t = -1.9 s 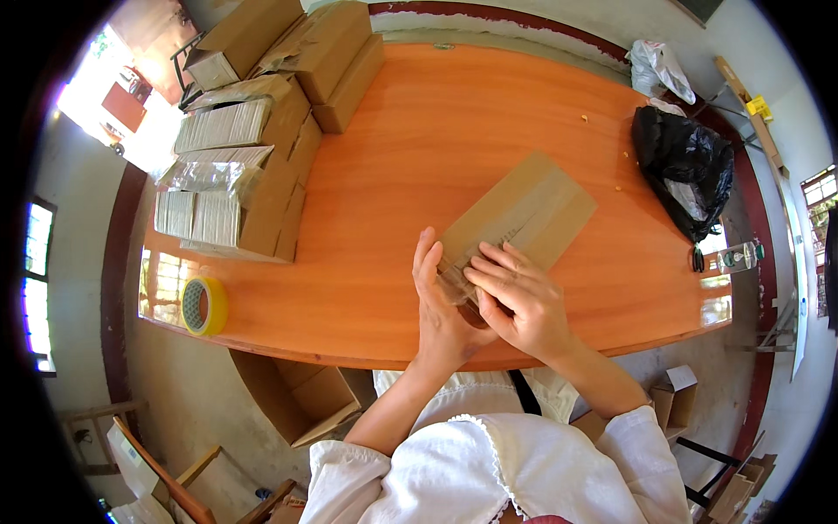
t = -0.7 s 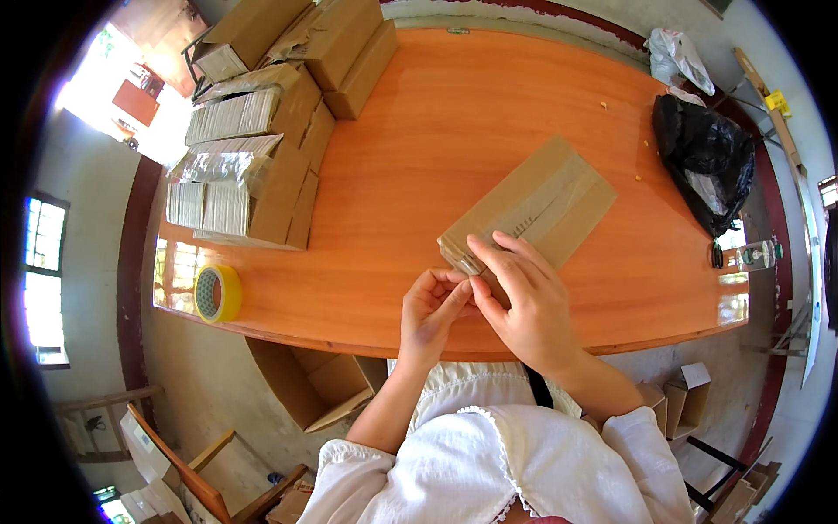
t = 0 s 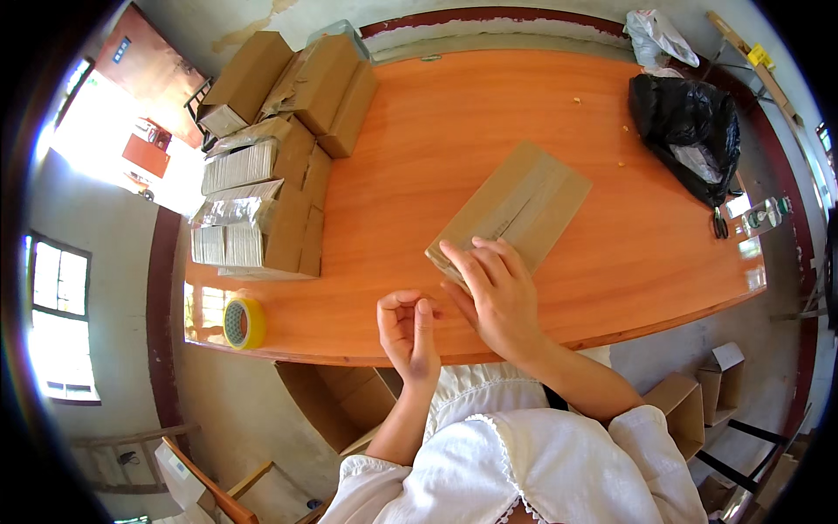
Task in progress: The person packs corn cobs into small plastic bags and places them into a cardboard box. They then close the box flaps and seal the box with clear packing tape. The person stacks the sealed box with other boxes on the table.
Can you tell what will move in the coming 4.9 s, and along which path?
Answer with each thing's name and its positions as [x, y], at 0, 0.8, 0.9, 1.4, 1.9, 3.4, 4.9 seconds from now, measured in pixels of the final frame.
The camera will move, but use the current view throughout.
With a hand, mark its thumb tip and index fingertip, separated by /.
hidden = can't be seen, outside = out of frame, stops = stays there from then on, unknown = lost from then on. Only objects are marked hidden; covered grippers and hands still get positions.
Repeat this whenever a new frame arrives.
taped brown cardboard box: [513, 214] [521, 215] [517, 214] [500, 226] [497, 240] [513, 244] [515, 245]
left hand: [422, 303]/[413, 293] [441, 303]/[429, 280] [446, 307]/[430, 281] [482, 325]/[445, 286] [485, 322]/[418, 270] [257, 255]/[220, 210] [204, 223]/[207, 236]
right hand: [462, 278]/[450, 243] [463, 309]/[458, 257] [476, 304]/[470, 257] [545, 198]/[541, 168] [577, 196]/[570, 176] [581, 274]/[555, 164] [583, 271]/[561, 164]

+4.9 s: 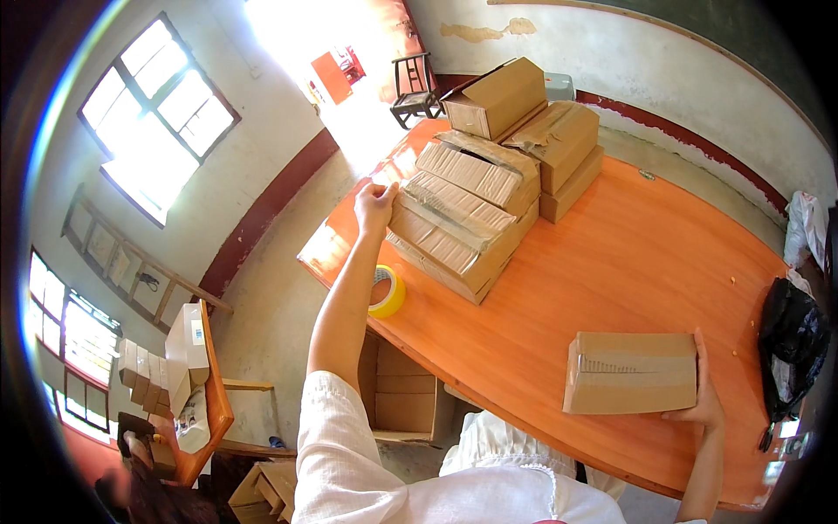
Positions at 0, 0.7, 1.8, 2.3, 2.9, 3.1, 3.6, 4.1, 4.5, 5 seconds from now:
taped brown cardboard box: [631, 373] [631, 374] [634, 372] [626, 374] [621, 363] [626, 357] [496, 173] [442, 205] [435, 195] [455, 207]
left hand: [395, 184]/[388, 194] [402, 186]/[391, 193] [405, 192]/[408, 195] [450, 215]/[417, 184] [391, 192]/[402, 195] [382, 192]/[402, 204] [372, 198]/[391, 199] [362, 201]/[374, 192] [334, 209]/[351, 206] [323, 197]/[313, 183]
right hand: [663, 422]/[698, 330] [662, 422]/[697, 332] [663, 423]/[702, 333] [659, 421]/[695, 332] [657, 416]/[700, 335] [672, 404]/[711, 319] [507, 266]/[607, 183] [485, 301]/[541, 232] [426, 317]/[459, 253] [610, 313]/[629, 280]

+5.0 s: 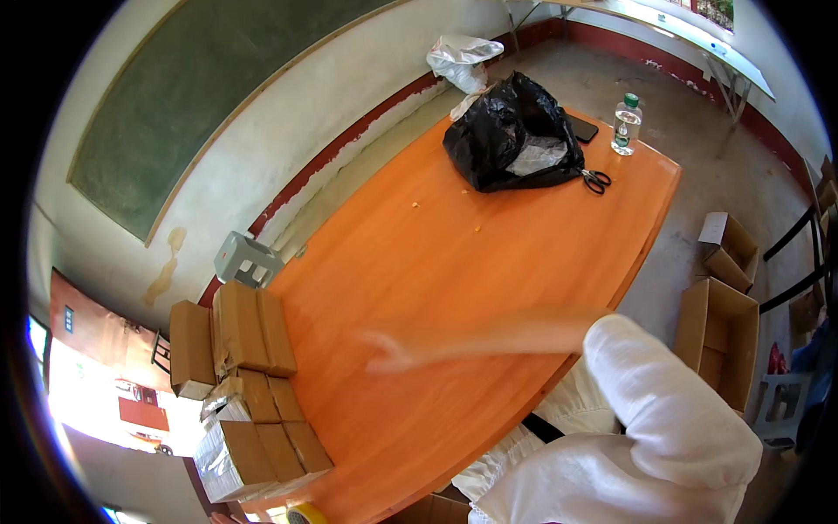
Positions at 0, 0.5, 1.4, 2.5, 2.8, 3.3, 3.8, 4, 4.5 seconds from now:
taped brown cardboard box: [233, 458] [233, 458] [254, 486] [480, 284] [454, 213] [393, 313] [408, 385] [401, 301] [430, 183]
left hand: [224, 512]/[211, 512] [328, 503]/[308, 491] outside/[221, 509] [446, 339]/[416, 312] [430, 241]/[410, 222] [356, 363]/[333, 336] [372, 436]/[351, 412] [353, 347]/[344, 328] [383, 202]/[381, 199]
right hand: [374, 367]/[360, 331] [516, 226]/[506, 207] [305, 511]/[239, 421] [543, 311]/[522, 240] [513, 229]/[497, 171] [464, 339]/[438, 266] [473, 406]/[432, 353] [454, 334]/[426, 275] [470, 212]/[461, 161]

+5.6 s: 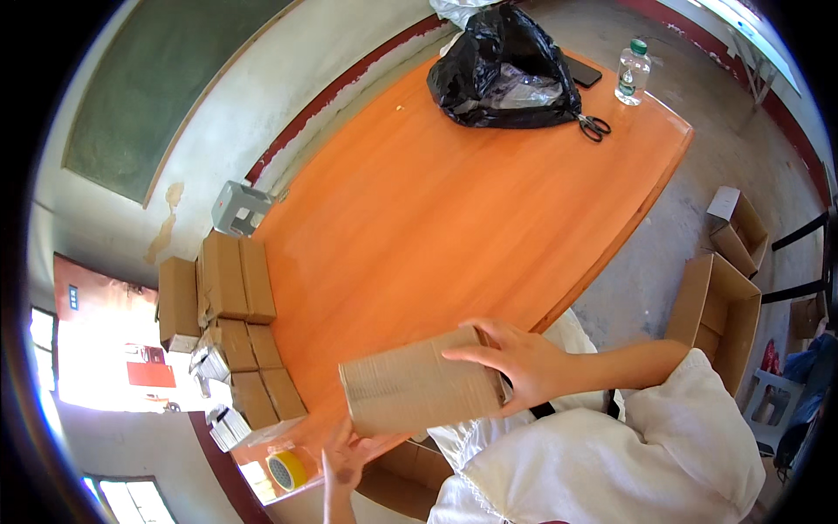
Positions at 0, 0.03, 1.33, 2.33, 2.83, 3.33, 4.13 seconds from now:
taped brown cardboard box: [419, 383] [424, 384] [387, 157] [415, 132] [403, 118] [460, 184] [418, 135]
left hand: [371, 436]/[357, 405] [376, 437]/[363, 407] [324, 177]/[325, 174] [360, 134]/[364, 133] [340, 138]/[342, 133] [398, 221]/[391, 207] [366, 156]/[359, 145]
right hand: [490, 410]/[450, 353] [495, 411]/[455, 356] [437, 183]/[417, 119] [450, 161]/[447, 104] [443, 145]/[432, 84] [521, 213]/[499, 146] [471, 148]/[449, 98]

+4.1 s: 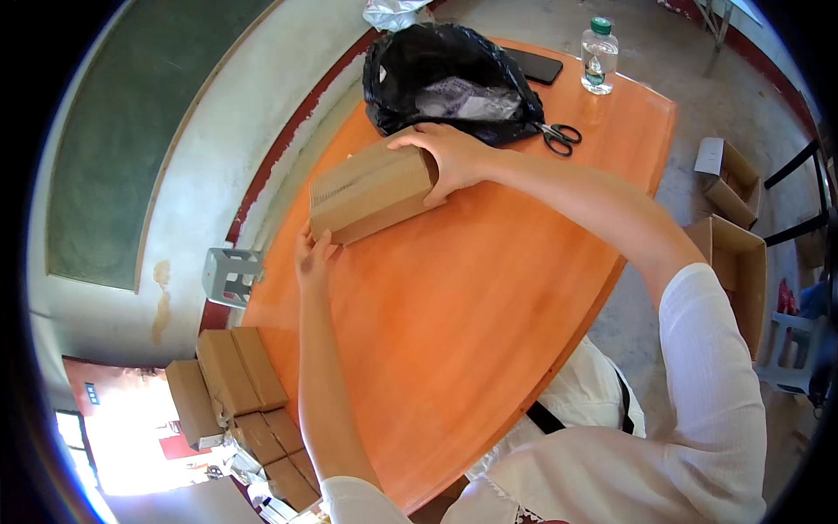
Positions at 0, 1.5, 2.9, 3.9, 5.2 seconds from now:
taped brown cardboard box: [375, 190] [361, 185] [257, 409] [255, 498] [255, 498]
left hand: [327, 227]/[318, 214] [316, 219]/[309, 206] [237, 449]/[223, 430] outside [394, 468]/[383, 449]
right hand: [433, 195]/[396, 144] [420, 183]/[386, 133] [343, 409]/[256, 336] [404, 290]/[382, 235] [763, 370]/[757, 367]

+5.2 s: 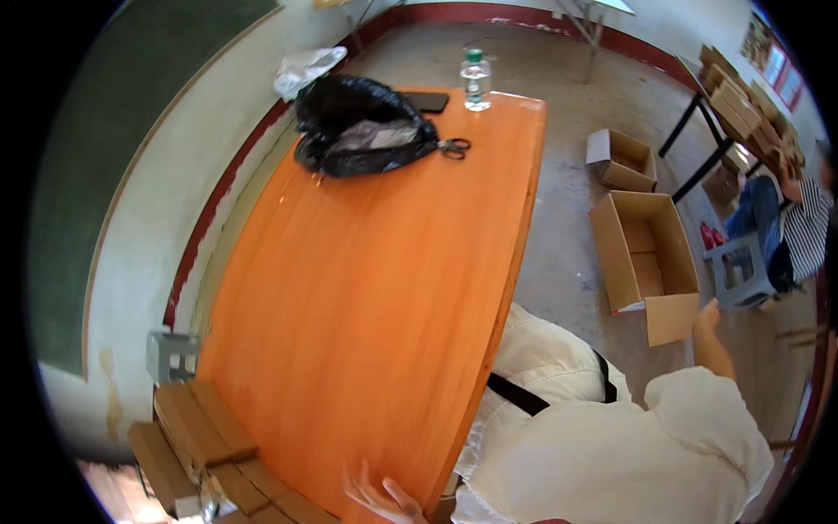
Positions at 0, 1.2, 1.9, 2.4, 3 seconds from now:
left hand: [384, 479]/[366, 466] [402, 488]/[381, 481] [421, 500]/[403, 497] [424, 491]/[402, 485] [409, 487]/[384, 473]
right hand: [708, 286]/[700, 287] [478, 240]/[494, 226] [534, 261]/[521, 251] [534, 259]/[527, 251] [513, 252]/[506, 247]

